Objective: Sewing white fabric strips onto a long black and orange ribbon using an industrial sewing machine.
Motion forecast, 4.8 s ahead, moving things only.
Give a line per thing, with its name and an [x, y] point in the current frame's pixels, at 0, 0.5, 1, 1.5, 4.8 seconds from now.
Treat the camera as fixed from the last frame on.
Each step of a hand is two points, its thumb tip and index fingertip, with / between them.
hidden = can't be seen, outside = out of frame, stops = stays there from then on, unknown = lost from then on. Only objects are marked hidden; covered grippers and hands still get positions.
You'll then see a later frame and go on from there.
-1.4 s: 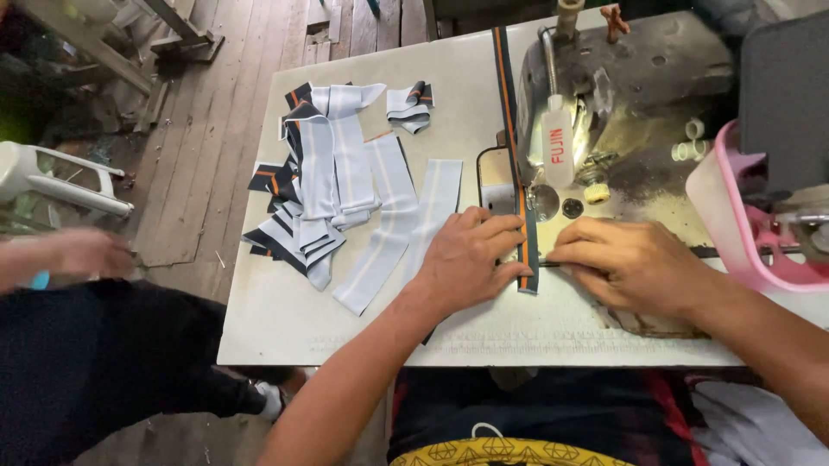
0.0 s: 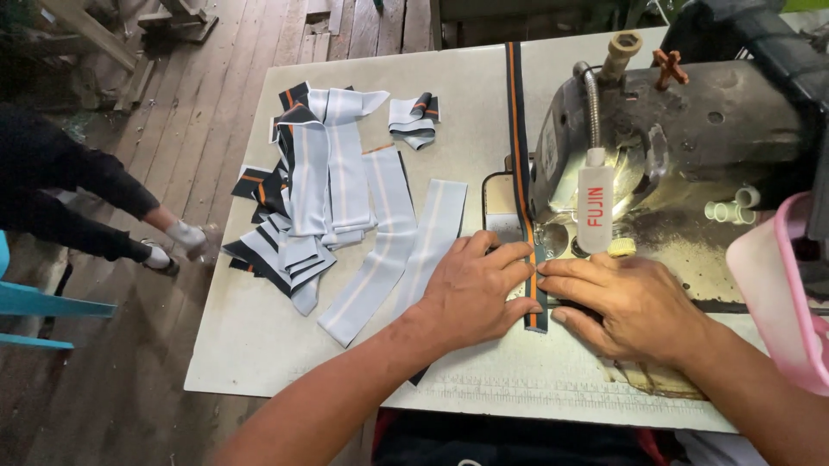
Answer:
long black ribbon with orange stripe: [521, 181] [523, 173] [523, 175] [514, 176] [504, 157]
left hand: [541, 308]/[533, 265] [544, 283]/[536, 247] [542, 284]/[537, 246] [536, 302]/[534, 283] [507, 247]/[516, 240]
right hand: [557, 310]/[543, 284] [566, 303]/[552, 261] [565, 292]/[551, 252] [576, 282]/[566, 277] unknown

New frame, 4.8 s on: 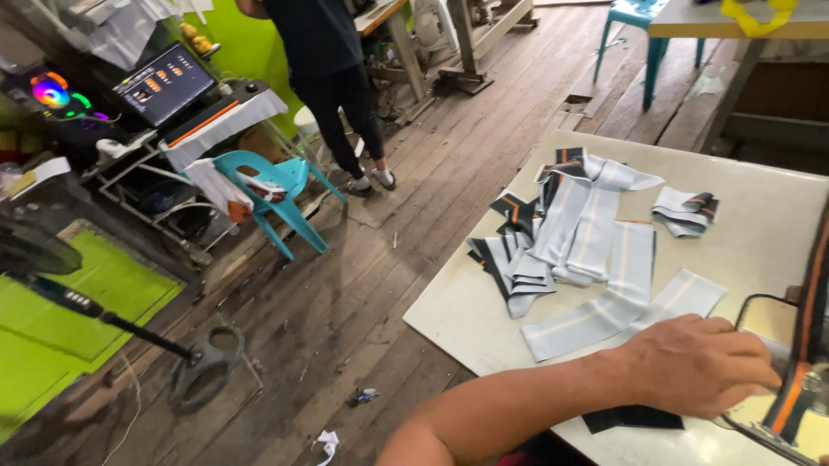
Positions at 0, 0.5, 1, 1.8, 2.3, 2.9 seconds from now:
long black ribbon with orange stripe: [815, 295] [815, 293] [816, 296] outside outside outside
left hand: [762, 384]/[775, 383] [751, 401]/[745, 393] [762, 412]/[756, 394] [791, 443]/[782, 431] [789, 442]/[778, 438] [795, 440]/[782, 439]

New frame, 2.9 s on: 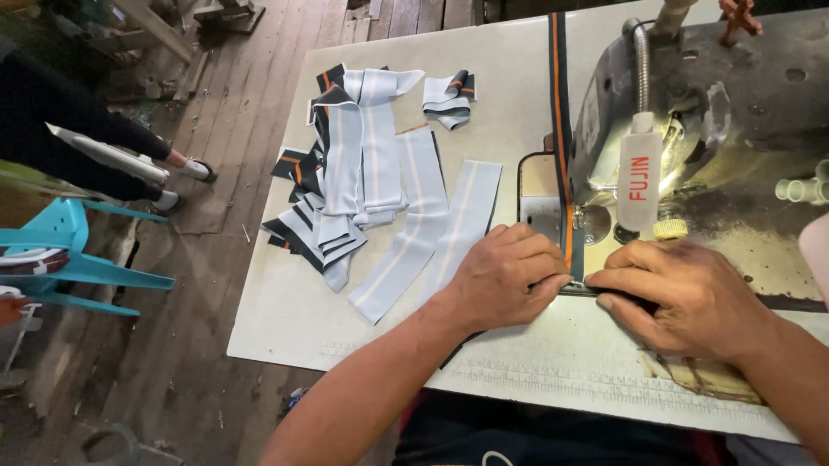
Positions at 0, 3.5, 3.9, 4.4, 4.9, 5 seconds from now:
left hand: [569, 271]/[562, 274] [569, 272]/[569, 264] [566, 279]/[556, 281] [568, 283]/[562, 279] [566, 286]/[571, 256] [564, 288]/[570, 257]
right hand: [602, 295]/[591, 278] [616, 287]/[603, 260] [599, 302]/[578, 284] stops

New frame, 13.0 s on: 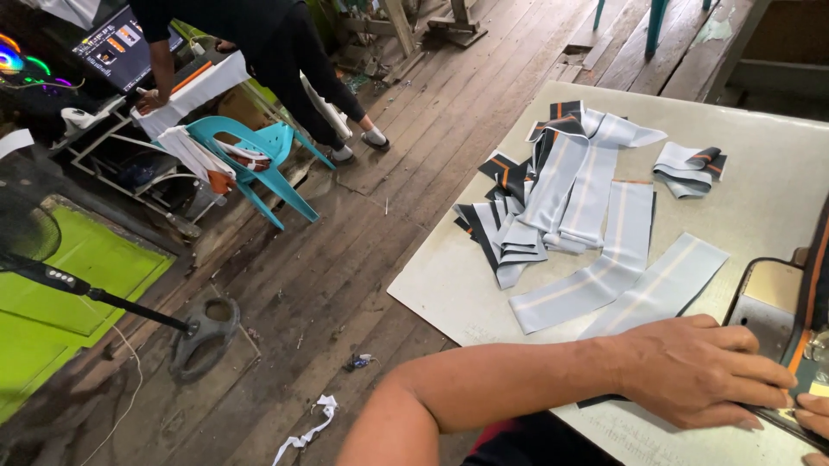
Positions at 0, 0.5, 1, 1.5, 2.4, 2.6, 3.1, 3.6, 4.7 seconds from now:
long black ribbon with orange stripe: [816, 282] [813, 288] [822, 258] outside outside outside outside outside outside
white fabric strip with black and orange reverse: [648, 295] [648, 295] [648, 295] [648, 295] [648, 295] [648, 295] [648, 295] [648, 295] [687, 340]
left hand: [756, 423]/[793, 399] [762, 424]/[798, 400] [762, 419]/[791, 394] [767, 416]/[795, 394] [774, 390]/[799, 364] [773, 383]/[799, 356] [761, 370]/[798, 349] [686, 316]/[686, 321] [752, 453]/[744, 436]

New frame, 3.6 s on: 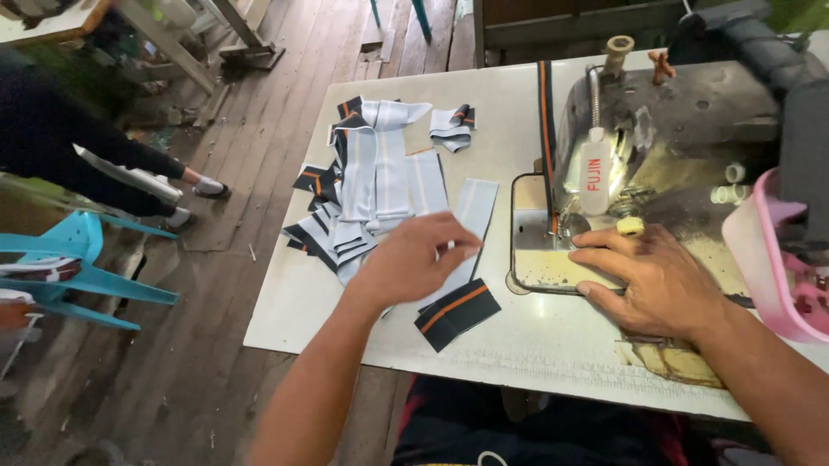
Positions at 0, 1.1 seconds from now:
left hand: [471, 245]/[479, 248] [527, 328]/[517, 318]
right hand: [584, 290]/[573, 255] [532, 371]/[529, 267]

